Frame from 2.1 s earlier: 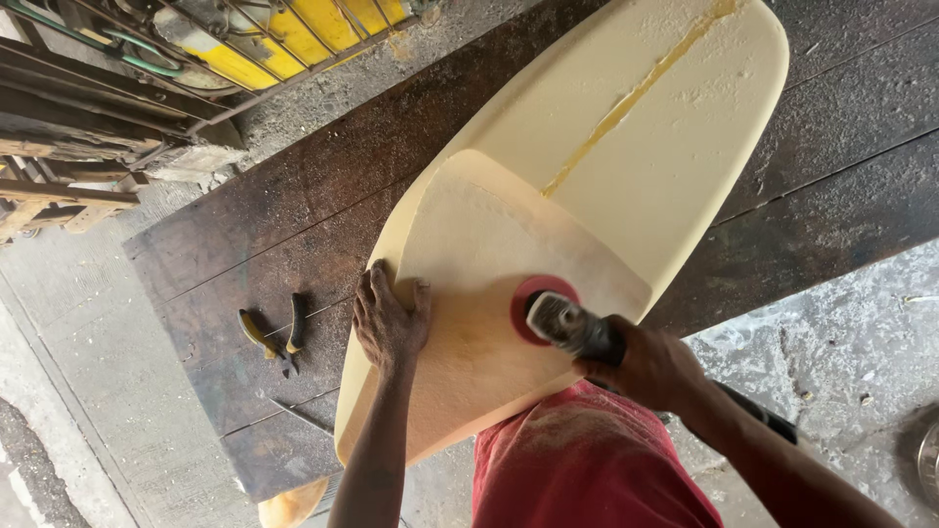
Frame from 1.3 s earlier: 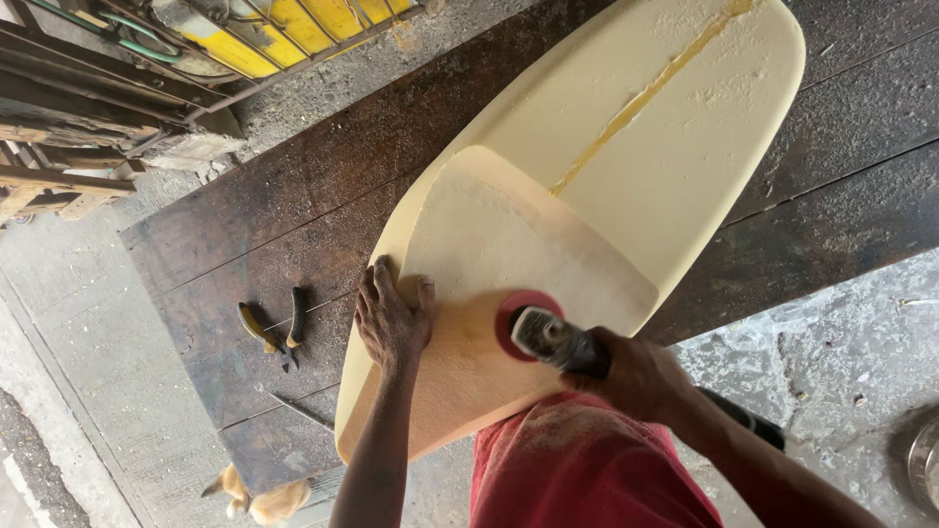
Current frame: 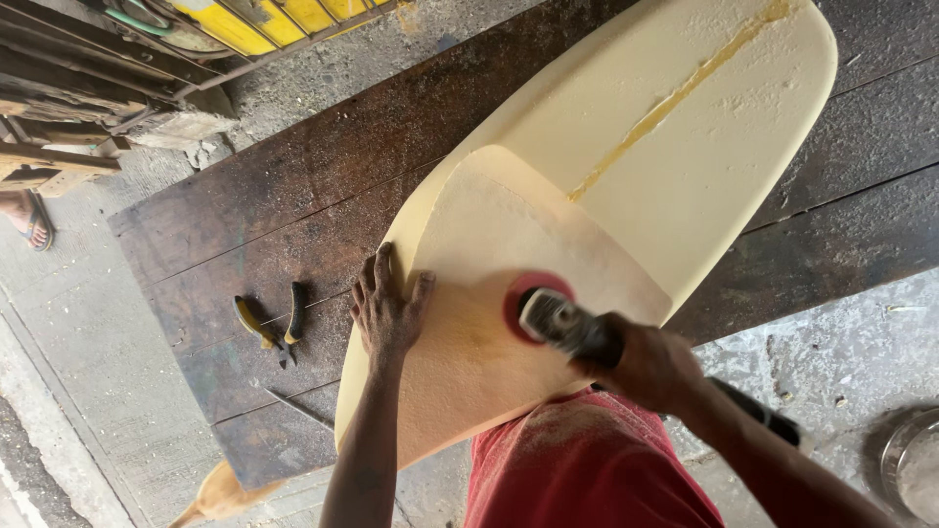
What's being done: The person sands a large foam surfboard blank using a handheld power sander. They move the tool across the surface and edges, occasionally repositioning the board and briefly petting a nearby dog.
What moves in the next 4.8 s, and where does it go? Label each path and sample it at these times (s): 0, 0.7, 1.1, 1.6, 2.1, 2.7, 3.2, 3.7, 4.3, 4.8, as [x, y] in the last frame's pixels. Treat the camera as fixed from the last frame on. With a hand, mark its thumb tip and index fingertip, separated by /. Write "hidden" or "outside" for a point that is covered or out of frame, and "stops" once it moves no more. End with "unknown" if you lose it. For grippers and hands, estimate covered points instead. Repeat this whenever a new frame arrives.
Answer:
power sander with red disc: [590, 336] [597, 309] [535, 360] [573, 310] [548, 324] [515, 344] [560, 267] [520, 303] [508, 311] [550, 260]
large cream foam blank: [580, 217] [572, 212] [569, 213] [567, 211] [560, 210] [558, 209] [556, 206] [554, 206] [548, 204] [546, 201]
left hand: [429, 272]/[382, 247] [415, 268]/[380, 244] [407, 266]/[378, 243] [408, 265]/[376, 240] [404, 266]/[376, 240] [393, 265]/[375, 240] [397, 265]/[376, 240] [389, 267]/[385, 248] stops
right hand: [578, 368]/[598, 336] [578, 343]/[605, 314] [522, 391]/[543, 352] [554, 340]/[581, 309] [531, 358]/[552, 324] [501, 374]/[520, 333] [534, 299]/[566, 272] [499, 335]/[526, 301] [488, 341]/[513, 305] [526, 294]/[557, 265]

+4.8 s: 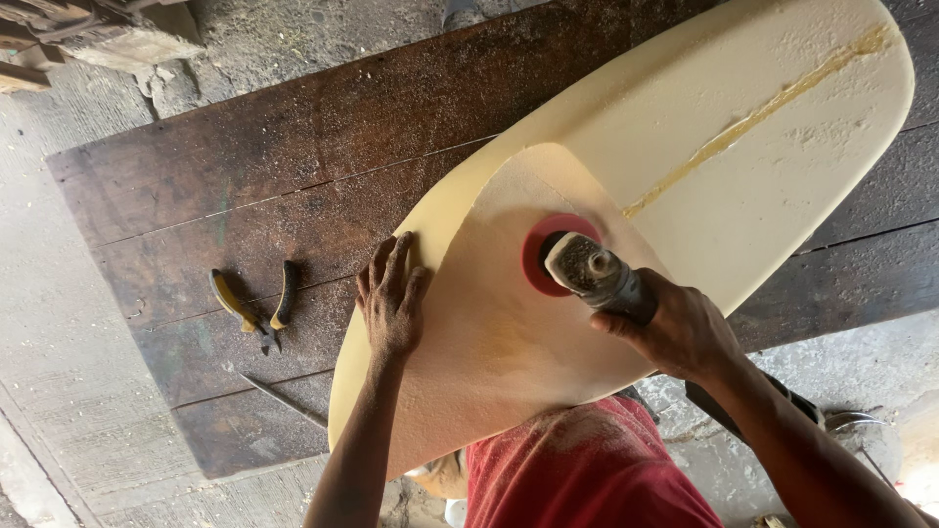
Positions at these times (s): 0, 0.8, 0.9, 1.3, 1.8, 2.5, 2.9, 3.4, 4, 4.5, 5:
power sander with red disc: [621, 290] [605, 280] [599, 284] [545, 337] [572, 294] [572, 245] [532, 330] [593, 278] [612, 309] [549, 419] [658, 412]
large cream foam blank: [615, 220] [610, 216] [610, 217] [606, 220] [604, 217] [595, 207] [597, 215] [599, 217] [608, 223] [613, 230] [611, 245]
left hand: [425, 269]/[404, 237] [399, 273]/[401, 241] [399, 269]/[405, 243] [395, 272]/[403, 255] [391, 276]/[402, 245] [384, 272]/[397, 242] [386, 275]/[393, 242] [411, 262]/[393, 235] [436, 273]/[400, 238] [449, 275]/[404, 240] [418, 322]/[397, 279]
right hand: [595, 327]/[622, 294] [582, 314]/[612, 283] [572, 322]/[602, 285] [525, 372]/[548, 328] [550, 329]/[574, 291] [548, 280]/[585, 253] [513, 364]/[536, 323] [566, 312]/[597, 282] [589, 343]/[614, 313] [534, 454]/[548, 402] [634, 437]/[666, 409]

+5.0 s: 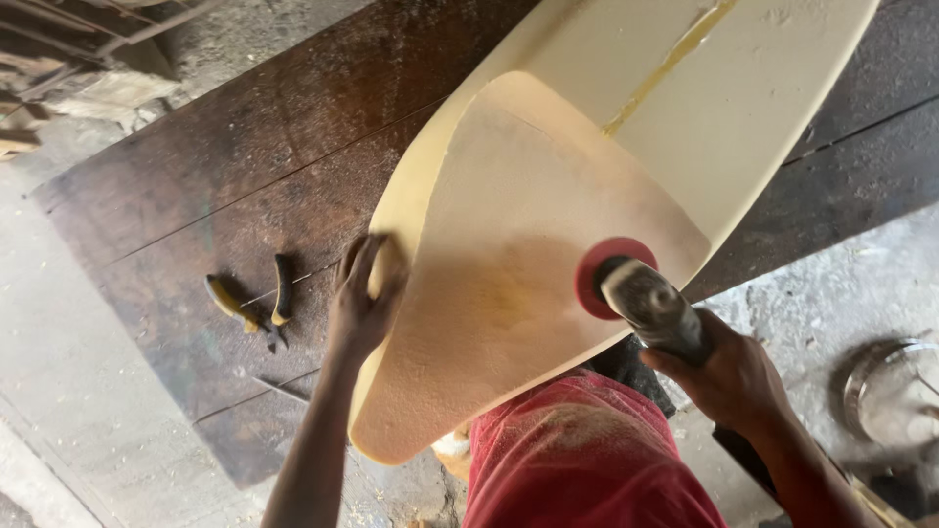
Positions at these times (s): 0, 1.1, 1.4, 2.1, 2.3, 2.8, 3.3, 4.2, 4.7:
power sander with red disc: [669, 323] [855, 492] outside [811, 491] [724, 440] [602, 429] [678, 336] [581, 430] [535, 463]
large cream foam blank: [590, 158] [707, 172] [707, 172] [707, 172] [695, 170] [674, 141] [685, 119] [663, 144] [646, 173]
left hand: [403, 272]/[377, 235] [592, 374]/[567, 315] [687, 332]/[698, 257] [554, 349]/[531, 282] [499, 313]/[452, 255] [478, 267]/[445, 223] [480, 255]/[447, 216] [463, 447]/[411, 356] [459, 406]/[390, 341]
right hand: [647, 351]/[678, 321] [829, 512]/[836, 481] outside [784, 514]/[791, 491] [700, 474]/[722, 443] [590, 474]/[600, 414] [663, 374]/[674, 337] [565, 473]/[569, 406] [527, 510]/[533, 444]

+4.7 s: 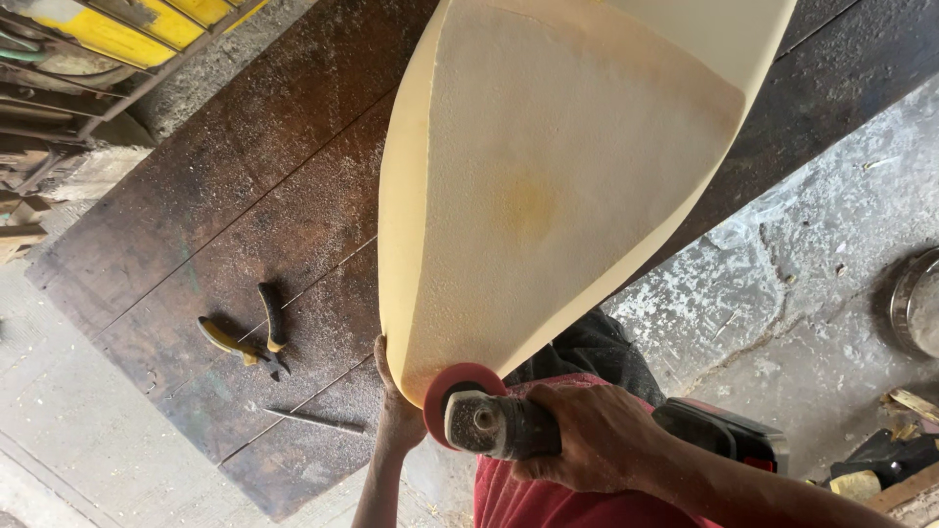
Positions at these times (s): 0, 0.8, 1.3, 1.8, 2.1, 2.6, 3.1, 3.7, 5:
power sander with red disc: [525, 428] [537, 422] [598, 364] [530, 423] [540, 408] [588, 359] [532, 389] [487, 430] [519, 351]
large cream foam blank: [575, 110] [580, 122] [577, 125] [578, 117] [568, 127] [563, 126] [556, 135] [546, 139] [532, 130]
left hand: [455, 393]/[374, 342] [464, 400]/[418, 340] [468, 406]/[418, 339] [467, 396]/[396, 334] [466, 398]/[382, 339] [469, 406]/[384, 331] [466, 406]/[380, 337] [458, 404]/[380, 340] [460, 403]/[390, 331]
right hand: [521, 477]/[522, 411] [532, 469]/[539, 413] [580, 403]/[599, 362] [527, 467]/[530, 409] [531, 450]/[538, 401] [571, 400]/[586, 355] [519, 435]/[533, 382] [481, 472]/[484, 409] [501, 394]/[519, 349]

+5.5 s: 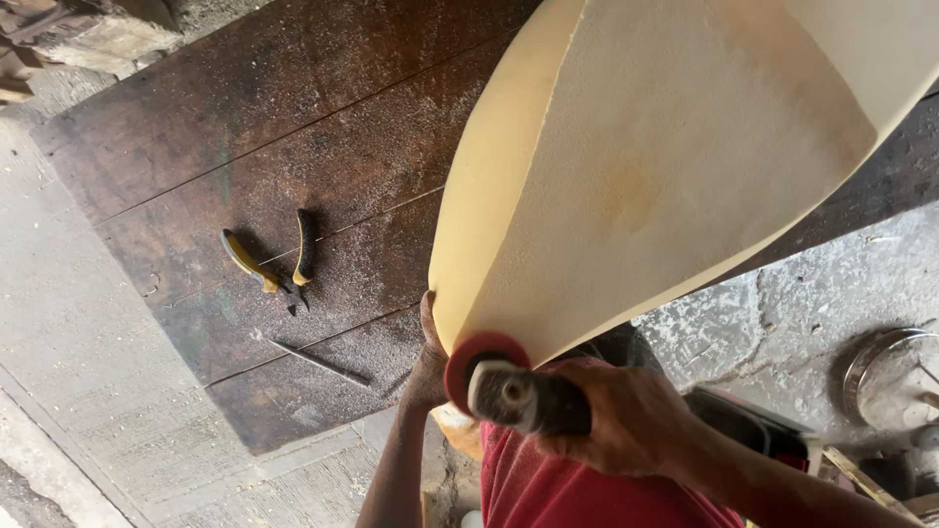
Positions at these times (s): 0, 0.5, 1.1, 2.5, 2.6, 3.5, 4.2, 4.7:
power sander with red disc: [552, 405] [624, 291] [528, 388] [660, 283] [634, 318] [709, 353] [647, 388] [655, 382]
large cream foam blank: [679, 114] [668, 110] [664, 107] [686, 97] [689, 98] [706, 119] [733, 118] [738, 113]
left hand: [496, 379]/[422, 295] [500, 381]/[431, 290] [500, 391]/[475, 308] [502, 378]/[433, 287] [502, 376]/[430, 286] [528, 372]/[485, 278] [535, 282]/[520, 243] [567, 325]/[495, 245]
right hand: [546, 446]/[542, 375] [596, 333]/[624, 300] [521, 427]/[532, 369] [627, 324]/[652, 285] [614, 358]/[632, 312] [674, 382]/[703, 346] [625, 422]/[638, 375] [633, 420]/[645, 368]

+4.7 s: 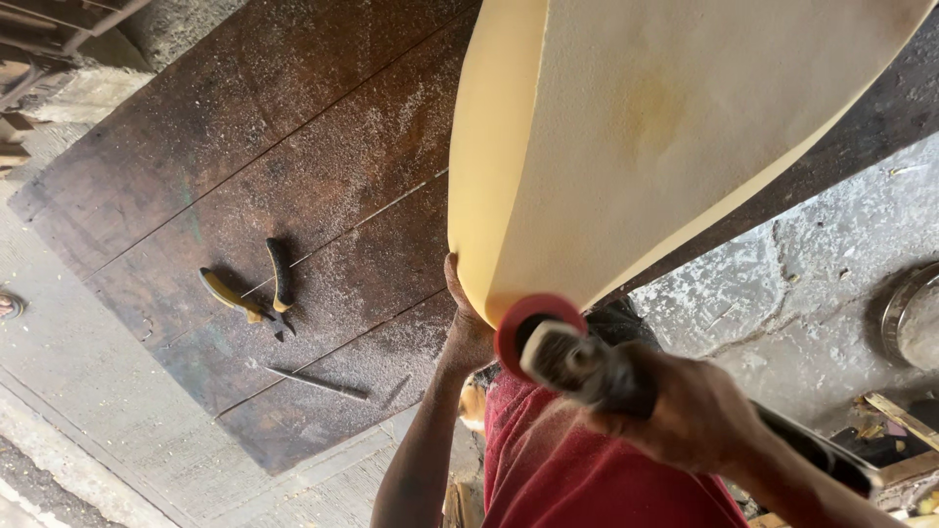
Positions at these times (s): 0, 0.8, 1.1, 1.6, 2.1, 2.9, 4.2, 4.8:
power sander with red disc: [612, 380] [587, 374] [562, 402] [579, 374] [605, 301] [648, 368] [702, 284] [657, 338]
large cream foam blank: [668, 85] [662, 84] [661, 89] [659, 84] [652, 86] [626, 124] [646, 111] [643, 116]
left hand: [530, 326]/[452, 253] [456, 269]/[490, 250] [449, 247]/[503, 235] [488, 278]/[491, 242] [529, 353]/[435, 263] [384, 264]/[362, 218] [496, 168]/[467, 118] [499, 170]/[469, 122]
right hand: [588, 423]/[604, 365] [567, 421]/[577, 353] [543, 446]/[559, 382] [556, 416]/[565, 351] [571, 350]/[595, 299] [629, 409]/[644, 347] [683, 321]/[695, 282] [648, 373]/[649, 324]

